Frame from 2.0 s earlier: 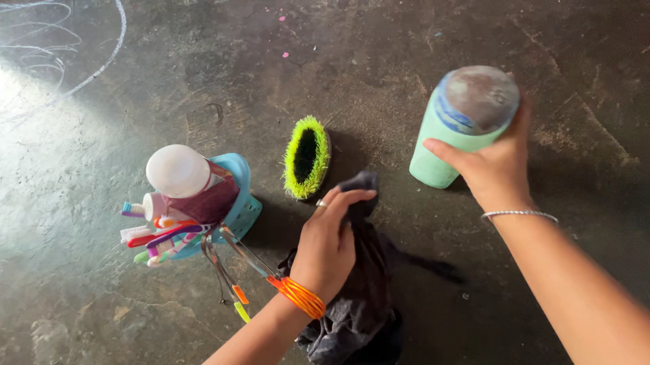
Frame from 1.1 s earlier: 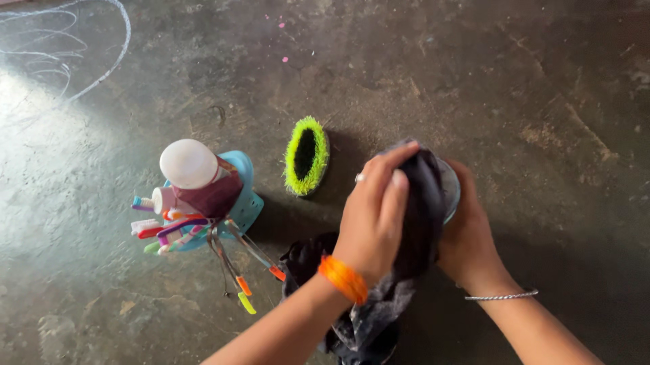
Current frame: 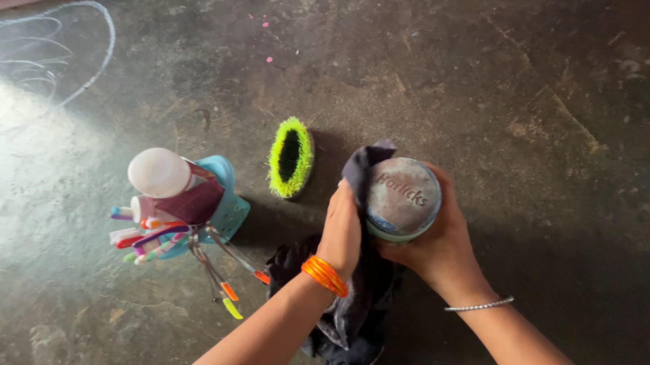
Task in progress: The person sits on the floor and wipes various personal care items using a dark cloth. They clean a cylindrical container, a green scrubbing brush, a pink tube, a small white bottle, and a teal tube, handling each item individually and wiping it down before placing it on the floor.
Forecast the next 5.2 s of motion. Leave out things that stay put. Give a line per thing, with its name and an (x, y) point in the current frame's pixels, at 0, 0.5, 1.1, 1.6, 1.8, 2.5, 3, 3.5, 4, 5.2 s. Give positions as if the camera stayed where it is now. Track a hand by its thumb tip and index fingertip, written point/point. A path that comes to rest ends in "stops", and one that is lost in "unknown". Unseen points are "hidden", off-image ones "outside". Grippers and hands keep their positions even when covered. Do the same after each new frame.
mint green Horlicks container: (402, 202) (406, 199) (408, 202) (453, 215) (455, 215) (535, 209) (539, 231) stops
green scrubbing brush: (290, 157) (290, 157) (290, 157) (290, 157) (290, 157) (290, 157) (290, 157) (290, 157) (291, 129) (299, 296)
dark cloth: (355, 289) (354, 292) (348, 310) (344, 306) (352, 307) (354, 291) (353, 286) (342, 283) (357, 254) (331, 267)
left hand: (345, 180)/(374, 168) (358, 170)/(390, 154) (371, 231)/(367, 193) (380, 258)/(394, 221) (375, 254)/(392, 222) (333, 226)/(335, 212) (330, 214)/(336, 206) (323, 209)/(324, 203) (318, 156)/(300, 124) (291, 264)/(316, 255)
right hand: (372, 243)/(417, 167) (379, 244)/(423, 164) (388, 240)/(426, 183) (417, 255)/(441, 228) (411, 284)/(428, 272) (448, 259)/(441, 241) (387, 247)/(398, 212) (371, 239)/(368, 221) (380, 194)/(388, 205) (344, 293)/(341, 275)

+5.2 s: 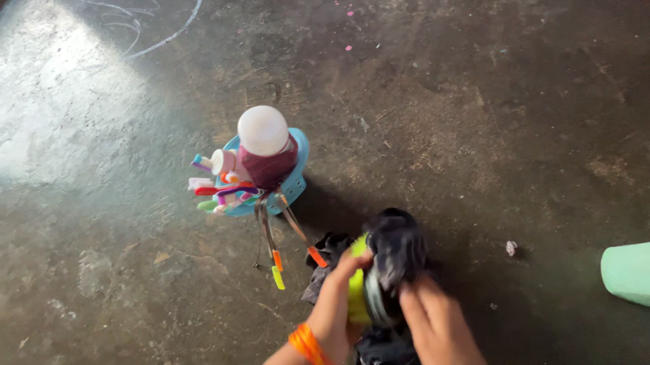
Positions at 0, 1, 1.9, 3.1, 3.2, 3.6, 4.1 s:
green scrubbing brush: (366, 284) (371, 241) (374, 270) (404, 265) (402, 260) (378, 275) (371, 267)
dark cloth: (394, 264) (376, 223) (313, 221) (365, 212) (392, 210) (376, 235) (391, 242)
left hand: (365, 252)/(384, 249) (351, 214)/(367, 209) (356, 219)/(382, 222) (387, 250)/(392, 229) (387, 247)/(391, 222) (359, 245)/(373, 243) (353, 242)/(373, 244)
right hand: (406, 291)/(401, 274) (387, 230)/(395, 222) (367, 258)/(355, 233) (419, 212)/(411, 199) (426, 214)/(420, 197) (415, 250)/(409, 211) (440, 255)/(431, 238)

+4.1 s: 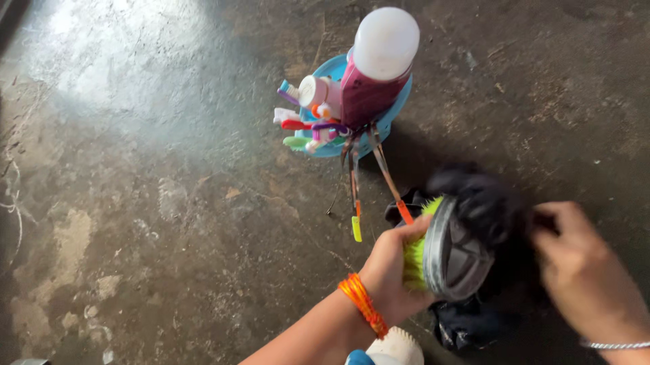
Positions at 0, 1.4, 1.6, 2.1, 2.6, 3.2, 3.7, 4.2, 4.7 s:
green scrubbing brush: (447, 248) (509, 233) (524, 234) (555, 254) (529, 283) (530, 250) (517, 247) (522, 297) (505, 237)
dark cloth: (487, 223) (484, 313) (479, 301) (484, 248) (495, 218) (500, 234) (451, 269) (480, 220) (459, 256)
left hand: (432, 217)/(458, 222) (496, 229)/(477, 183) (477, 246)/(466, 189) (464, 225)/(459, 217) (531, 274)/(533, 265) (501, 232)/(507, 223) (470, 350)/(485, 335) (533, 276)/(539, 267) (463, 347)/(483, 333)
right hand: (542, 246)/(532, 223) (543, 235)/(536, 227) (574, 243)/(562, 231) (590, 259)/(592, 255) (548, 263)/(548, 242) (544, 267)/(562, 246) (536, 275)/(553, 251) (542, 268)/(535, 252) (536, 277)/(528, 254)

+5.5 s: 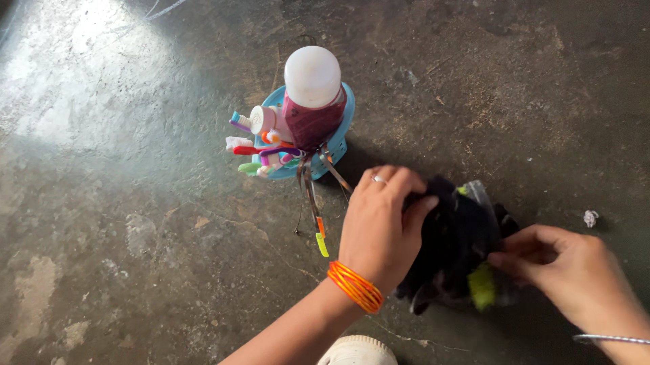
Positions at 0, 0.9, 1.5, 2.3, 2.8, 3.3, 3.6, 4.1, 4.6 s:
green scrubbing brush: (482, 253) (449, 220) (424, 219) (445, 242) (430, 233) (414, 231) (405, 221) (402, 213) (421, 232)
dark cloth: (447, 243) (381, 245) (457, 235) (395, 289) (389, 280) (379, 265) (362, 246) (358, 246) (443, 233)
left hand: (432, 202)/(418, 197) (397, 214)/(394, 203) (372, 213)/(385, 184) (420, 244)/(426, 202) (429, 228)/(388, 229) (412, 229)/(380, 229) (400, 216)/(394, 237) (393, 210)/(393, 229) (409, 220)/(406, 246)
right hand: (497, 262)/(503, 254) (450, 268)/(474, 198) (401, 283)/(392, 263) (445, 318)/(424, 291) unknown

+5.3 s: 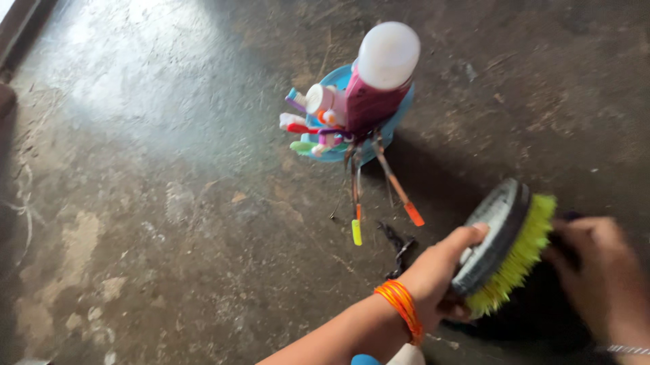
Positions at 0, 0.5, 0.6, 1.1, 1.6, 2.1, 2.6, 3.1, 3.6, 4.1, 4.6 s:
green scrubbing brush: (503, 248) (630, 254) outside (599, 324) (585, 295) (550, 329) (534, 313) (549, 323) (549, 297) (569, 311) (558, 318)
dark cloth: (554, 279) (592, 346) (592, 346) outside (604, 240) (598, 202) (584, 196) (568, 219) (536, 227) (579, 214) (569, 210)
left hand: (481, 226)/(499, 261) (640, 252)/(535, 231) outside/(569, 245) (636, 329)/(594, 267) (512, 216)/(485, 203) (575, 299)/(594, 264) (535, 251)/(569, 235) (509, 279)/(536, 261) (447, 171)/(458, 186) (573, 265)/(582, 246) (583, 286)/(578, 252)
right hand: (552, 244)/(554, 224) outside outside (587, 359)/(620, 266) (583, 310)/(634, 262) (595, 305)/(607, 279) (580, 297)/(585, 276) (591, 296)/(595, 270) (547, 333)/(582, 291) (618, 318)/(576, 298) (596, 310)/(568, 290)

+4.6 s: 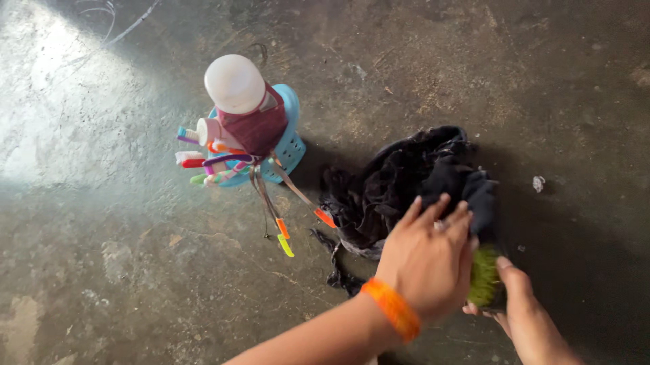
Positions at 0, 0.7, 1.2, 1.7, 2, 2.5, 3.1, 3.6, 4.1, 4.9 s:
green scrubbing brush: (484, 276) (497, 267) (534, 225) (472, 238) (480, 238) (481, 243) (482, 245) (486, 253) (468, 236) (501, 227)
dark cloth: (406, 188) (427, 177) (429, 237) (419, 228) (422, 216) (414, 225) (413, 217) (420, 212) (403, 224) (425, 216)
left hand: (465, 245)/(461, 216) (458, 217)/(461, 192) (431, 253)/(420, 263) (456, 294)/(467, 266) (440, 274)/(450, 241) (458, 294)/(454, 262) (442, 274)/(450, 251) (443, 254)/(460, 228) (466, 279)/(502, 251) (421, 272)/(461, 241)
right hand: (509, 261)/(491, 248) (519, 272)/(520, 240) (541, 258)/(569, 217) (481, 302)/(507, 218) (479, 295)/(509, 219) (484, 301)/(512, 226) (491, 298)/(512, 224) (492, 306)/(512, 227) (490, 308)/(507, 226) (516, 276)/(545, 218)

